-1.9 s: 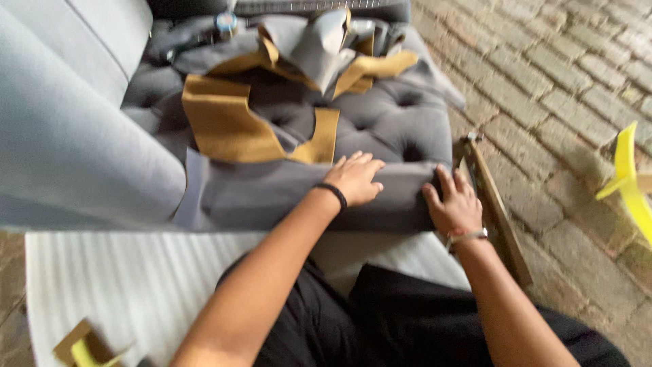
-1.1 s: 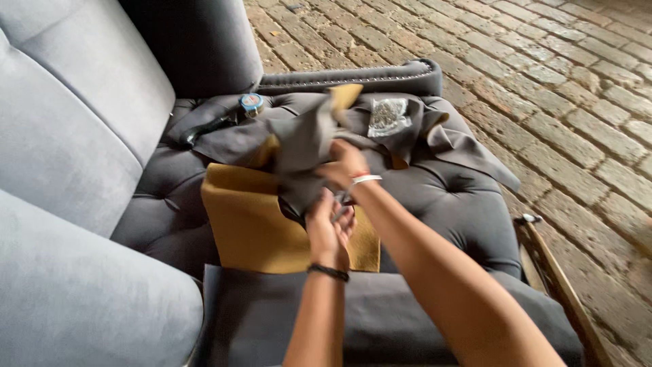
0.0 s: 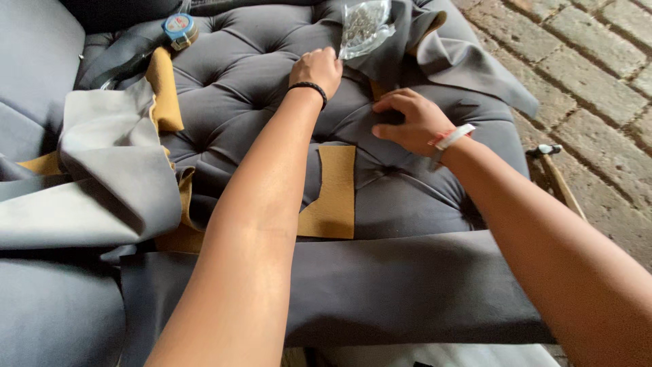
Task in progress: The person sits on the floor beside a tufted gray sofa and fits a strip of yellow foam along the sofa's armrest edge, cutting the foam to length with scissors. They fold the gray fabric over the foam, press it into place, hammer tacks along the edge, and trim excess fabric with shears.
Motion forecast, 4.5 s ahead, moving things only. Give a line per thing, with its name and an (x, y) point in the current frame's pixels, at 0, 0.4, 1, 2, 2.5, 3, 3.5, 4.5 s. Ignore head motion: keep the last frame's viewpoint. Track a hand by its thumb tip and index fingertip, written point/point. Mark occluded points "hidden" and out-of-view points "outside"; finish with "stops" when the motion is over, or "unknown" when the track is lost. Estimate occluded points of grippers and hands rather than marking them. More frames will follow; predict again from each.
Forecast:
long gray fabric strip: (341, 291) (341, 291) (341, 291) (341, 294) (362, 303) (337, 277) (353, 304) (348, 303)
notched mustard-backed fabric offcut: (204, 219) (204, 219) (239, 218) (224, 217) stops
left hand: (343, 52)/(333, 54) (343, 67)/(333, 77) (384, 165)/(372, 145) outside (178, 312)/(189, 307) (141, 296)/(155, 284) (190, 361)/(199, 341) (181, 325)/(165, 318)
right hand: (378, 132)/(379, 107) (404, 130)/(395, 111) (401, 125)/(392, 107) (359, 266)/(353, 236) (359, 313)/(342, 248) (381, 231)/(354, 210) (395, 317)/(351, 283) (379, 314)/(333, 277)

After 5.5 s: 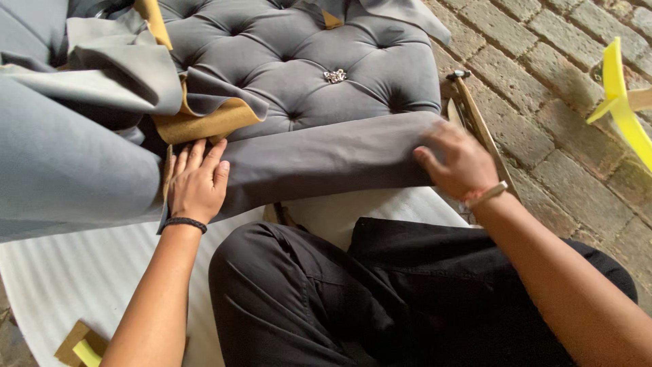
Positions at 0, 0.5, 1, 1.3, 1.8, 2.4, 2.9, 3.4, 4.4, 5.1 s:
long gray fabric strip: (311, 163) (302, 167) (297, 168) (297, 171) (293, 172) (300, 167) (306, 161) (308, 158) (316, 154) (313, 157)
yellow foam strip: hidden hidden (427, 160) (418, 157) (398, 143) (424, 150) hidden hidden hidden hidden
left hand: (226, 164)/(222, 141) (362, 175)/(360, 141) (389, 146)/(384, 139) (396, 160)/(399, 141) (373, 135)/(375, 127) (400, 162)/(404, 137) (393, 162)/(401, 145) (378, 153)/(388, 145) (232, 179)/(238, 157) (225, 180)/(219, 153)
right hand: (419, 156)/(429, 133) (426, 143)/(450, 139) (431, 144)/(438, 137) (422, 149)/(431, 135) (425, 139)/(433, 127) (425, 139)/(434, 124) (448, 119)/(456, 110) (381, 135)/(378, 110) (356, 148)/(354, 117) (344, 163)/(320, 137)

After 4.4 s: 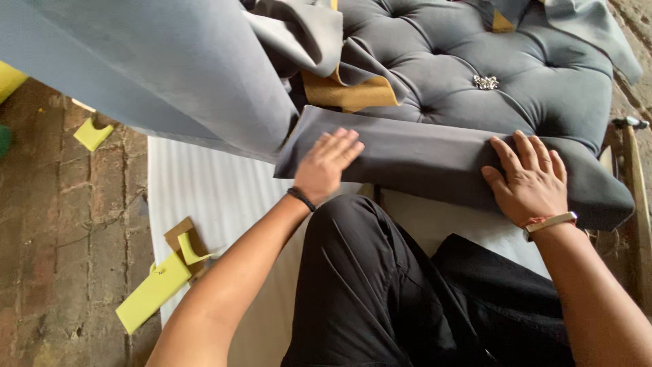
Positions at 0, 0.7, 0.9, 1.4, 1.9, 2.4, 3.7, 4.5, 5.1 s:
left hand: (345, 158)/(360, 140) (341, 157)/(344, 131) (345, 160)/(344, 126) (345, 162)/(352, 133) (356, 151)/(357, 134) (422, 177)/(428, 150) (422, 162)/(428, 152) (434, 169)/(441, 140) (433, 159)/(434, 157)
right hand: (485, 172)/(496, 138) (467, 183)/(452, 148) (456, 184)/(451, 144) (458, 181)/(465, 140) (458, 176)/(465, 145) (448, 182)/(454, 143) (448, 187)/(465, 159) (465, 161)/(479, 143) (464, 167)/(466, 157)

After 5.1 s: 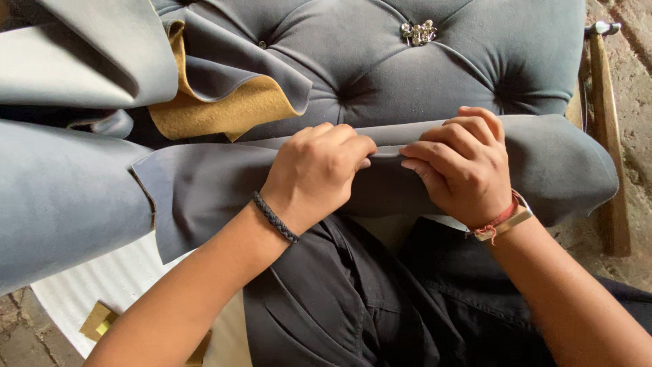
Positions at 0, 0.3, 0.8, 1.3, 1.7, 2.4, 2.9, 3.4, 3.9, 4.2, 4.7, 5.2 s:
long gray fabric strip: (379, 175) (381, 173) (381, 173) (381, 175) (381, 179) (380, 174) (378, 176) (366, 171) (357, 160) (358, 159) (372, 168) (369, 172)
left hand: (365, 161)/(365, 158) (369, 155)/(364, 150) (369, 152)/(364, 150) (371, 159)/(363, 156) (366, 164)/(365, 159) (364, 150)/(361, 146) (365, 149)/(365, 140) (356, 138)/(356, 122) (347, 111)/(350, 106) (317, 132)/(313, 119) (382, 131)/(378, 122) (409, 125)/(422, 118)
right hand: (406, 160)/(407, 149) (405, 151)/(407, 143) (406, 150)/(410, 142) (409, 155)/(415, 145) (408, 167)/(408, 161) (407, 156)/(392, 150) (403, 158)/(386, 141) (388, 179)/(374, 141) (380, 168)/(372, 127) (386, 172)/(376, 132) (393, 184)/(381, 143) (472, 141)/(490, 110)

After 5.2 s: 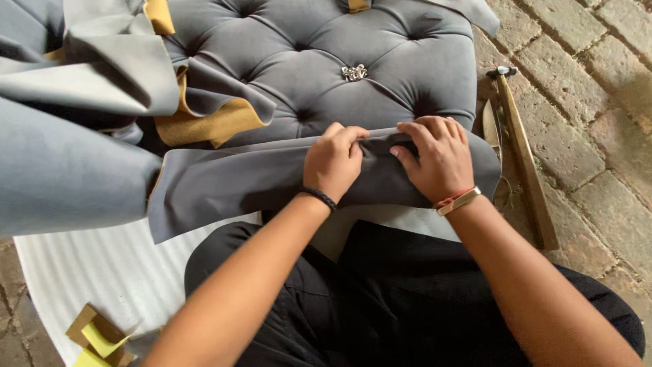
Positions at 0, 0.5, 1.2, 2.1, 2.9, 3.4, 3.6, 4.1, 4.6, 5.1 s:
long gray fabric strip: (321, 175) (319, 175) (319, 176) (302, 175) (308, 177) (307, 178) (308, 177) (310, 177) (312, 177) (307, 176)
single silver tack: hidden hidden hidden hidden (395, 140) (389, 135) (389, 140) (380, 144) (386, 141) (392, 138)
left hand: (351, 140)/(359, 134) (370, 150)/(370, 146) (379, 143)/(377, 136) (384, 138)/(377, 138) (384, 142)/(383, 136) (389, 145)/(383, 139) (389, 145)/(380, 139) (384, 148)/(380, 139) (387, 146)/(382, 142) (385, 142)/(386, 136)
right hand: (395, 148)/(402, 125) (402, 151)/(401, 146) (407, 146)/(394, 143) (365, 71)/(368, 73) (398, 137)/(402, 147) (392, 135)/(398, 149) (393, 140)/(393, 144) (387, 145)/(387, 143) (387, 139)/(389, 144) (399, 138)/(399, 141)

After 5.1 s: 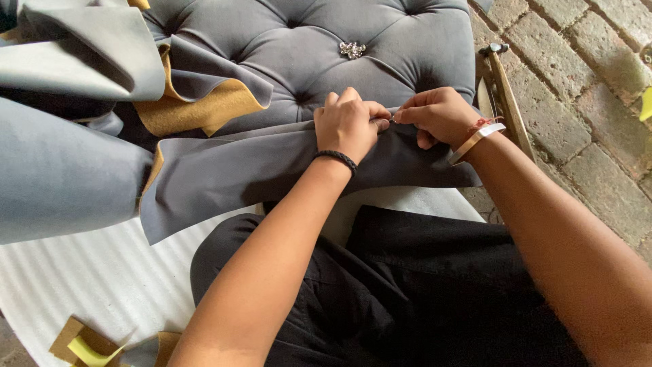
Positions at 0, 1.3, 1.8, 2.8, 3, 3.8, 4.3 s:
long gray fabric strip: (306, 161) (298, 176) (304, 166) (315, 163) (315, 162) stops
wooden-handled hammer: (517, 120) (517, 120) (521, 134) (430, 218) (434, 216) (438, 232) (438, 231)
left hand: (386, 121)/(386, 115) (390, 128)/(384, 116) (381, 132)/(376, 124) (397, 134)/(390, 123) (396, 134)/(393, 120) (383, 124)/(387, 116) (383, 120)/(388, 113)
right hand: (400, 117)/(399, 120) (393, 118)/(394, 125) (513, 155)/(531, 149) (442, 286)/(438, 285) (441, 281)/(440, 285) (445, 275)/(441, 278) (444, 273)/(443, 276)

